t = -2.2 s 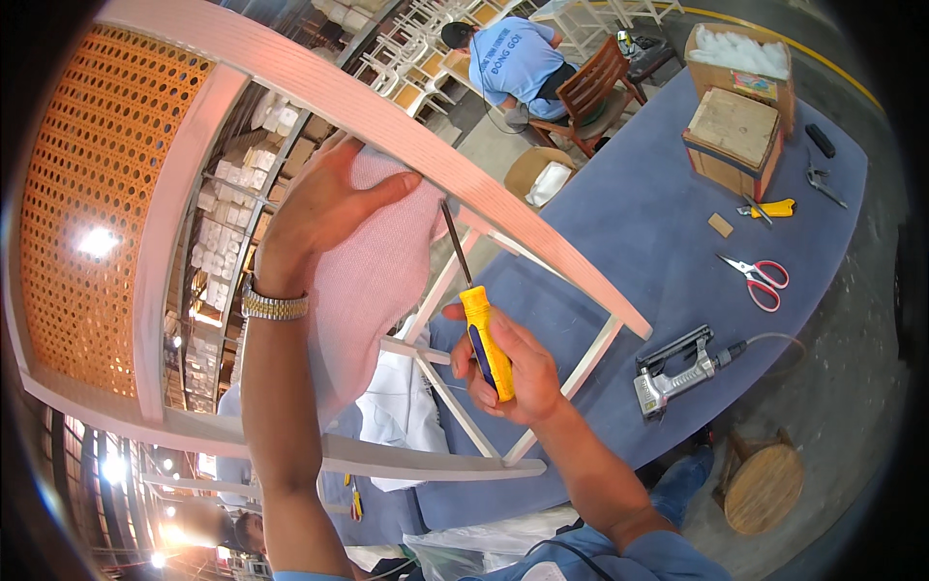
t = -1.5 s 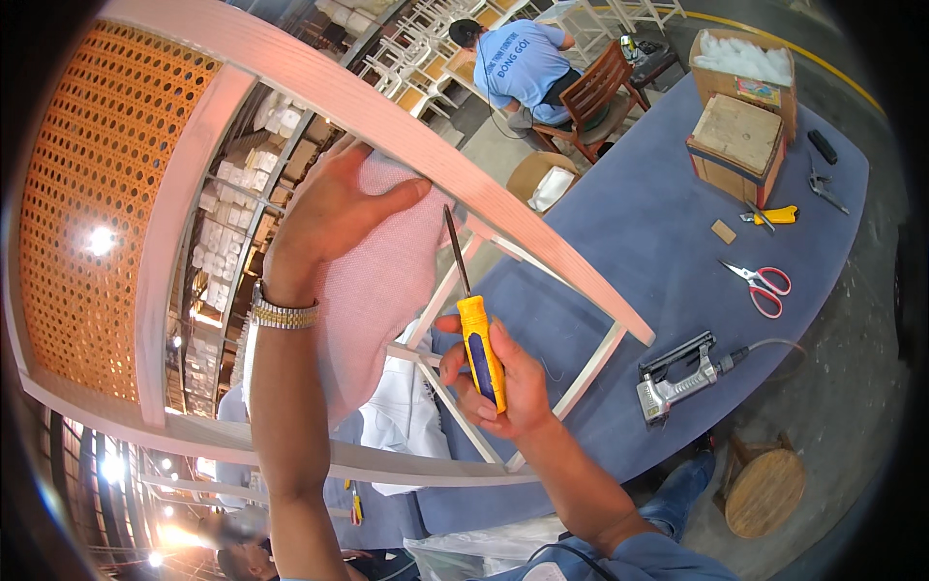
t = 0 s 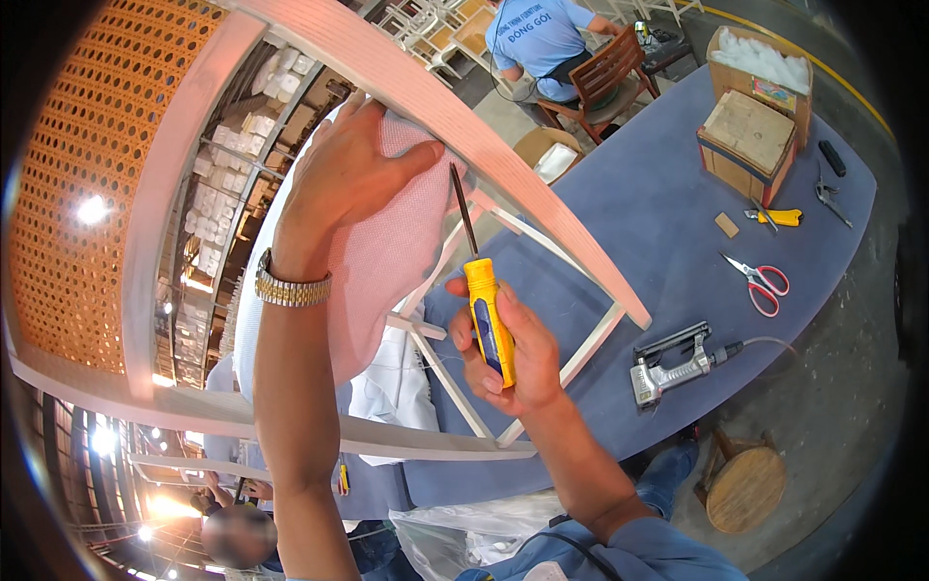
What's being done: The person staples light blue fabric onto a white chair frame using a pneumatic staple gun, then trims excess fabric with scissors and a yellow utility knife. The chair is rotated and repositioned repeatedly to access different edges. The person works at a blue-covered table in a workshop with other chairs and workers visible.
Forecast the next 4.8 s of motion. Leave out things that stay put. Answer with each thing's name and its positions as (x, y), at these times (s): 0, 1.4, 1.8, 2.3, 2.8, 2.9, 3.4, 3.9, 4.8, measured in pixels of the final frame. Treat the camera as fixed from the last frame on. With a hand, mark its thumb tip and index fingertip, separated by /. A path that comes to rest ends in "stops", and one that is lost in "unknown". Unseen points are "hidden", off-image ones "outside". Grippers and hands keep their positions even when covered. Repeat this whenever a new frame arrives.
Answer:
yellow-handled screwdriver: (482, 283) (713, 288) stops
pneumatic staple gun: (671, 367) (670, 367) (667, 363) (602, 332) (499, 304) (496, 303) (498, 300) (482, 323) (499, 339)
left hand: (425, 148)/(398, 97) (442, 163)/(387, 101) (397, 191)/(343, 124) (433, 208)/(355, 114) (406, 223)/(357, 125) (405, 225)/(355, 127) (411, 221)/(366, 127) (391, 213)/(386, 142) (411, 238)/(365, 133)
right hand: (510, 287)/(452, 285) (686, 366)/(678, 379) (673, 354)/(668, 357) (546, 324)/(547, 289) (477, 274)/(471, 244) (477, 273)/(470, 244) (479, 285)/(467, 255) (476, 300)/(465, 276) (484, 311)/(480, 281)

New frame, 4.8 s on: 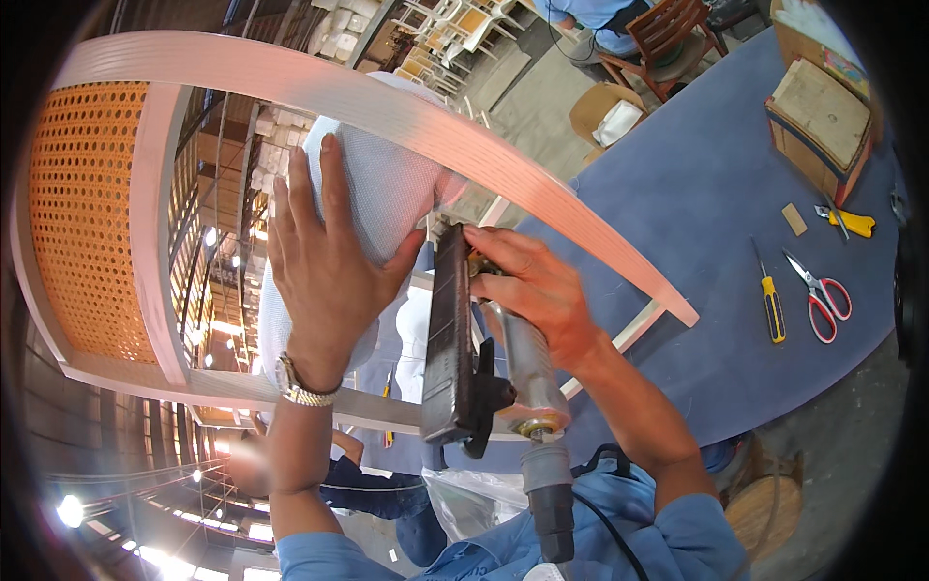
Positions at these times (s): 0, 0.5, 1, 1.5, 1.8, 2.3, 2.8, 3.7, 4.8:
pneumatic staple gun: (486, 349) (457, 351) (483, 354) (470, 374) (450, 372) (444, 377) (476, 388) (423, 388) (680, 377)
left hand: (408, 230)/(332, 135) (392, 226)/(360, 144) (371, 296)/(334, 232) (395, 264)/(311, 175) (393, 266)/(327, 180) (408, 299)/(407, 233) (386, 277)/(299, 183) (354, 267)/(350, 207) (351, 269)/(277, 213)
right hand: (483, 311)/(473, 283) (459, 323)/(447, 295) (486, 328)/(475, 306) (469, 334)/(457, 311) (452, 333)/(440, 309) (453, 342)/(447, 319) (472, 347)/(461, 328) (436, 358)/(424, 337) (709, 386)/(724, 375)

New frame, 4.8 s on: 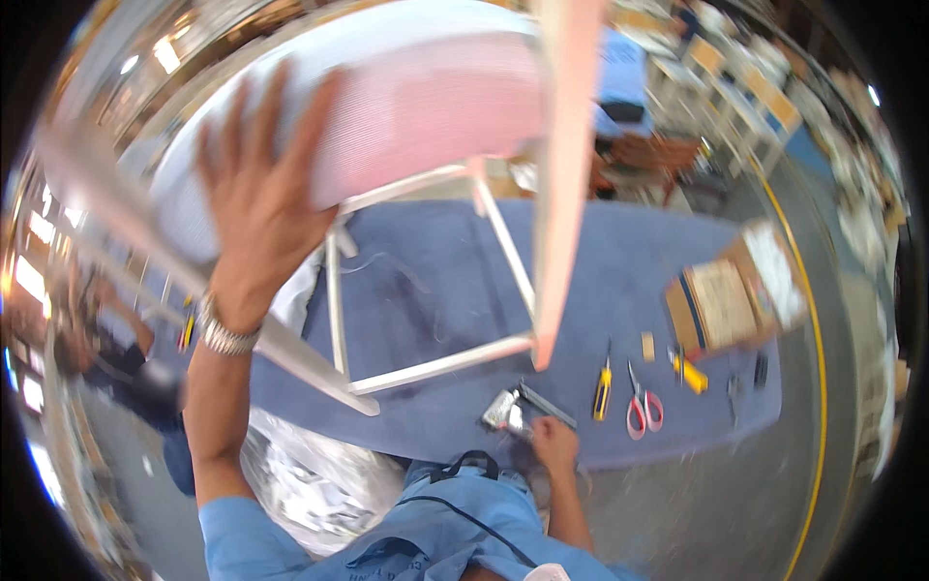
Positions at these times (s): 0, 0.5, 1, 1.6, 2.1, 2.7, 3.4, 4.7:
yellow-handled screwdriver: (604, 382) (620, 354) (494, 99) (432, 65) (419, 42) (406, 31) (418, 15) (455, 23)
left hand: (332, 181)/(342, 71) (330, 71)/outside outside/(295, 4) outside/(303, 2) outside outside (338, 46)/outside (353, 71)/outside
right hand: (532, 426)/(544, 422) (618, 362)/(631, 348) (510, 146)/(513, 98) (440, 79)/(439, 51) (430, 65)/(420, 37) (415, 42)/(382, 28) (431, 18)/(404, 4) outside/(410, 10)

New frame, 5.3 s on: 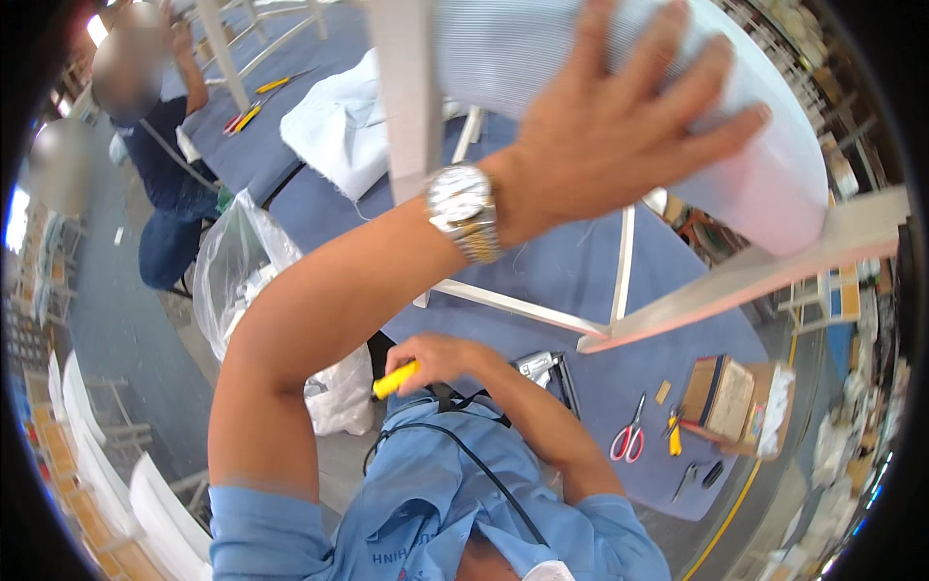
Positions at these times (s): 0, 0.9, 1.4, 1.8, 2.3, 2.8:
yellow-handled screwdriver: (404, 375) (628, 390) stops
pneumatic staple gun: (546, 376) (546, 376) (558, 386) (598, 386) (555, 265) (531, 244)
left hand: (684, 103)/(750, 74) (742, 54)/(767, 12) (747, 122)/(756, 52) (675, 164)/(782, 97) (626, 138)/(767, 124) (627, 125)/(752, 146)
right hand: (413, 391)/(406, 371) (538, 398)/(523, 392) (555, 384)/(547, 376) (551, 334)/(592, 332) (568, 226)/(604, 224) (556, 220)/(583, 216)

